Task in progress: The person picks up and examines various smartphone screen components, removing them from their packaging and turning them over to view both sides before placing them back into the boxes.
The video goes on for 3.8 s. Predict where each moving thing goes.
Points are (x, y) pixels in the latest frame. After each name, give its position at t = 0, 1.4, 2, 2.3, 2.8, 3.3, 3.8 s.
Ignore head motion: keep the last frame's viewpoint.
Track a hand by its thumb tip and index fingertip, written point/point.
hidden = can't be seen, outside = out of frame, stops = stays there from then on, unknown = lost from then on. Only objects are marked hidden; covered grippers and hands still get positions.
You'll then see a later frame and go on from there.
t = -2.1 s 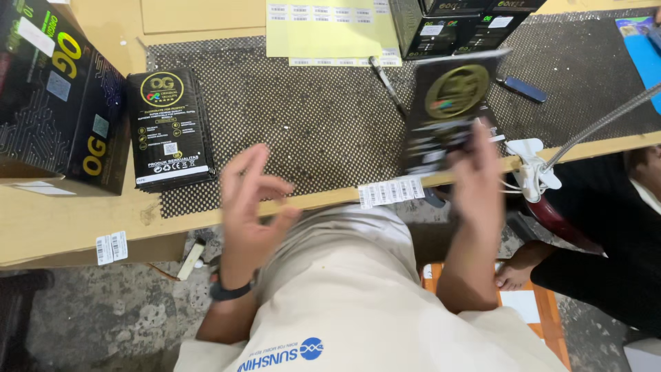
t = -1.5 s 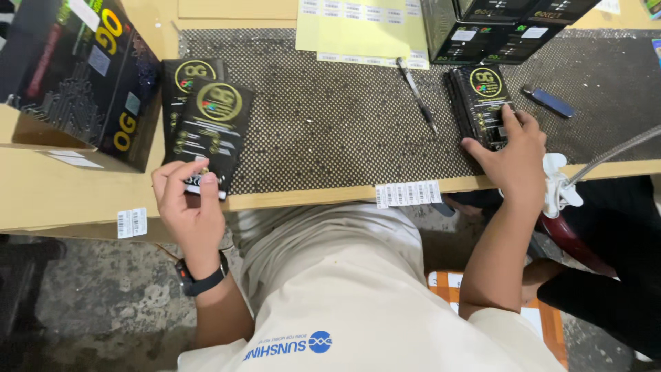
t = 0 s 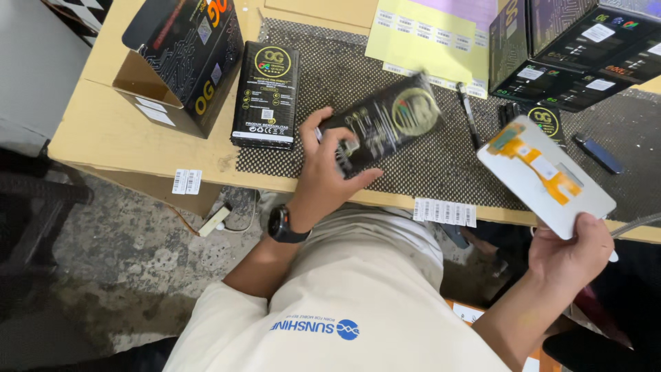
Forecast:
black OG screen pouch: (382, 124) (369, 132) stops
phone screen with orange flex cable: (545, 176) (429, 82) (417, 95) (400, 87) (412, 115) (414, 119) (418, 120)
left hand: (381, 179)/(355, 151) (408, 196)/(414, 115) (402, 202)/(411, 116) (397, 197)/(402, 108) (407, 201)/(408, 131) (418, 199)/(414, 139) (423, 202)/(420, 150)
right hand: (584, 222)/(577, 218) (452, 221)/(404, 197) (402, 208)/(405, 210) (391, 250)/(405, 212) (415, 257)/(437, 221) (411, 243)/(431, 203) (408, 232)/(429, 199)

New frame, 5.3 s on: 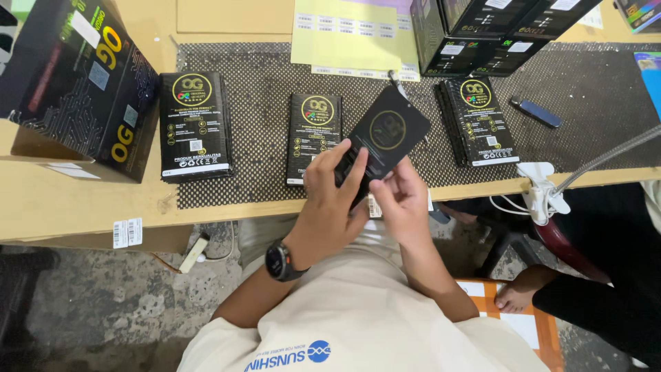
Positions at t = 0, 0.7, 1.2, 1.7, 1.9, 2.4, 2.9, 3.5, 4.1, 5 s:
phone screen with orange flex cable: (378, 143) (374, 165) (373, 160) (352, 138) (351, 136) (344, 130) (357, 141) (377, 178) stops
left hand: (368, 202)/(368, 156) (345, 223)/(348, 212) (354, 229)/(352, 214) (353, 205)/(351, 196) (345, 202)/(339, 195) (340, 199)/(334, 194) (326, 217)/(326, 201) (318, 220)/(329, 194) (314, 213)/(320, 186) (311, 208)/(321, 182)
right hand: (374, 188)/(384, 151) (437, 140)/(438, 134) (423, 119)/(432, 120) (359, 210)/(364, 205) (369, 246)/(372, 240) (392, 263)/(393, 260) (453, 218)/(451, 216) (448, 234)/(445, 232) (448, 230)/(444, 220) (450, 196)/(453, 182)

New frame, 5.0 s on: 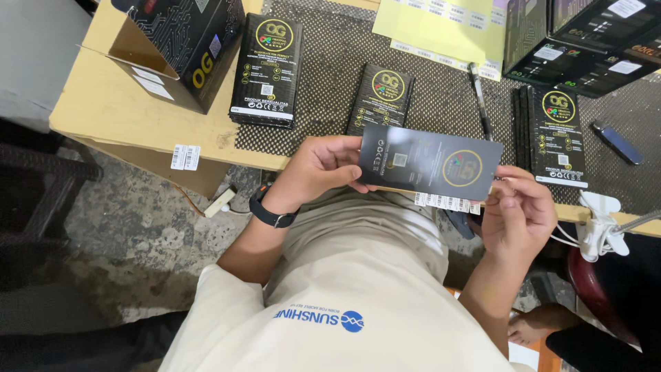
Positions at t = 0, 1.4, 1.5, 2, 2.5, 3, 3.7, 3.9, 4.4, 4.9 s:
phone screen with orange flex cable: (430, 163) (432, 164) (432, 168) (417, 108) (474, 94) (468, 95) (440, 79) (449, 82) (462, 92) (443, 85)
left hand: (362, 177)/(379, 153) (384, 146)/(374, 170) (384, 149)/(372, 174) (354, 124)/(365, 128) (404, 162)/(404, 153) (407, 164)/(406, 153) (398, 163)/(391, 151) (406, 169)/(401, 156) (413, 175)/(407, 163) (403, 163)/(399, 141)
right hand: (506, 202)/(514, 188) (571, 128)/(572, 139) (583, 127)/(582, 137) (579, 179)/(579, 190) (413, 210)/(407, 164) (486, 181)/(488, 124) (410, 175)/(421, 146) (425, 163)/(428, 147) (434, 142)/(425, 147) (442, 146)/(438, 125)

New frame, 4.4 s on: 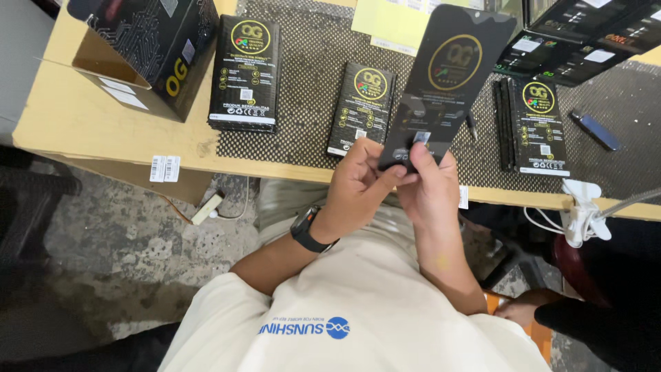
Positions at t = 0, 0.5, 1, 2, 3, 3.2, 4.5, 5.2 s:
phone screen with orange flex cable: (446, 91) (426, 84) (449, 87) (480, 88) (464, 100) (463, 102) (422, 109) (384, 87)
left hand: (402, 176)/(395, 164) (391, 164)/(386, 142) (409, 153)/(404, 134) (425, 145)/(422, 119) (450, 131)/(451, 103) (446, 124)/(450, 118) (404, 121)/(419, 94) (371, 107)/(379, 79)
right hand: (420, 142)/(412, 148) (429, 145)/(424, 124) (428, 153)/(433, 136) (439, 159)/(445, 143) (436, 165)/(447, 144) (435, 166)/(448, 140) (426, 148)/(436, 121) (431, 161)/(412, 134)

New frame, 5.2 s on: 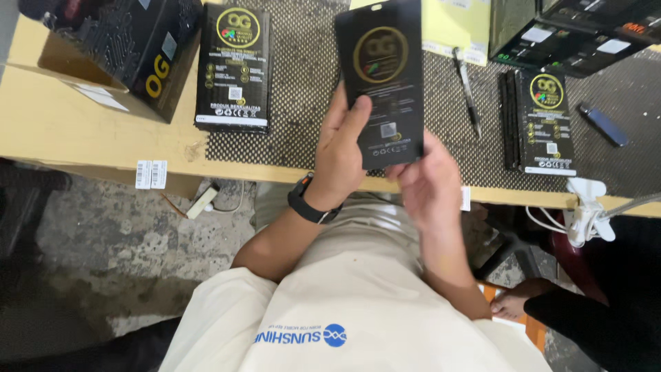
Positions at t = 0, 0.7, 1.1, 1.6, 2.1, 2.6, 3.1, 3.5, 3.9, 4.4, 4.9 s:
phone screen with orange flex cable: (382, 85) (409, 100) (397, 109) (376, 122) (370, 121) (370, 117) (372, 115) (367, 110) (356, 100) (433, 135) (464, 145)
small white barcode sticker: hidden hidden hidden hidden (509, 220) (366, 147) (365, 138) (361, 135) (355, 124) hidden hidden
left hand: (368, 107)/(377, 76) (392, 124)/(385, 80) (404, 156)/(411, 114) (365, 171)/(371, 132) (356, 168)/(371, 135) (353, 161)/(358, 119) (359, 158)/(363, 116) (353, 134)/(361, 120) (342, 134)/(358, 108) (408, 186)/(423, 144) (423, 215)/(432, 149)
right hand: (432, 163)/(412, 134) (421, 170)/(421, 144) (375, 180)/(398, 146) (495, 228)/(483, 232) (504, 226)/(510, 225) (363, 149)/(383, 154) (365, 141)/(403, 142) (392, 130)/(425, 97) (384, 197)/(366, 188) (420, 214)/(424, 137) (449, 177)/(456, 150)

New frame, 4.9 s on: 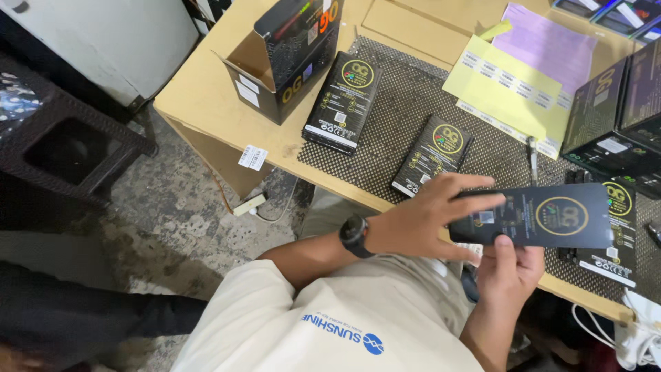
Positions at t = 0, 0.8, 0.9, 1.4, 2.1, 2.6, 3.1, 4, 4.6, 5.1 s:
black OG screen pouch: (434, 158) (425, 179) (433, 184) (451, 218) (500, 227) (625, 234) (622, 219) stops
phone screen with orange flex cable: (530, 216) (592, 238) (599, 244) (601, 241) hidden hidden hidden hidden hidden hidden
black OG screen pouch: (344, 100) (344, 100) (344, 100) (344, 100) (344, 100) (344, 100) (345, 130) (466, 213) (428, 139) (449, 172)
phone screen with orange flex cable: hidden hidden hidden hidden hidden hidden hidden hidden (625, 250) (519, 240)
left hand: (478, 263)/(502, 206) (440, 216)/(457, 156) (446, 225)/(474, 156) (453, 243)/(508, 211) (506, 267)/(518, 169) (366, 173)/(361, 133) (327, 157)/(340, 152) (435, 231)/(454, 183) (444, 206)/(419, 165) (444, 218)/(468, 193)
right hand: (506, 244)/(517, 222) (567, 264)/(588, 243) (578, 271)/(609, 247) (581, 269)/(616, 242) (446, 278)/(471, 246) (624, 251)/(659, 242) (630, 252)/(658, 246) (519, 258)/(517, 247) (644, 309)/(650, 283) (581, 259)/(570, 275)

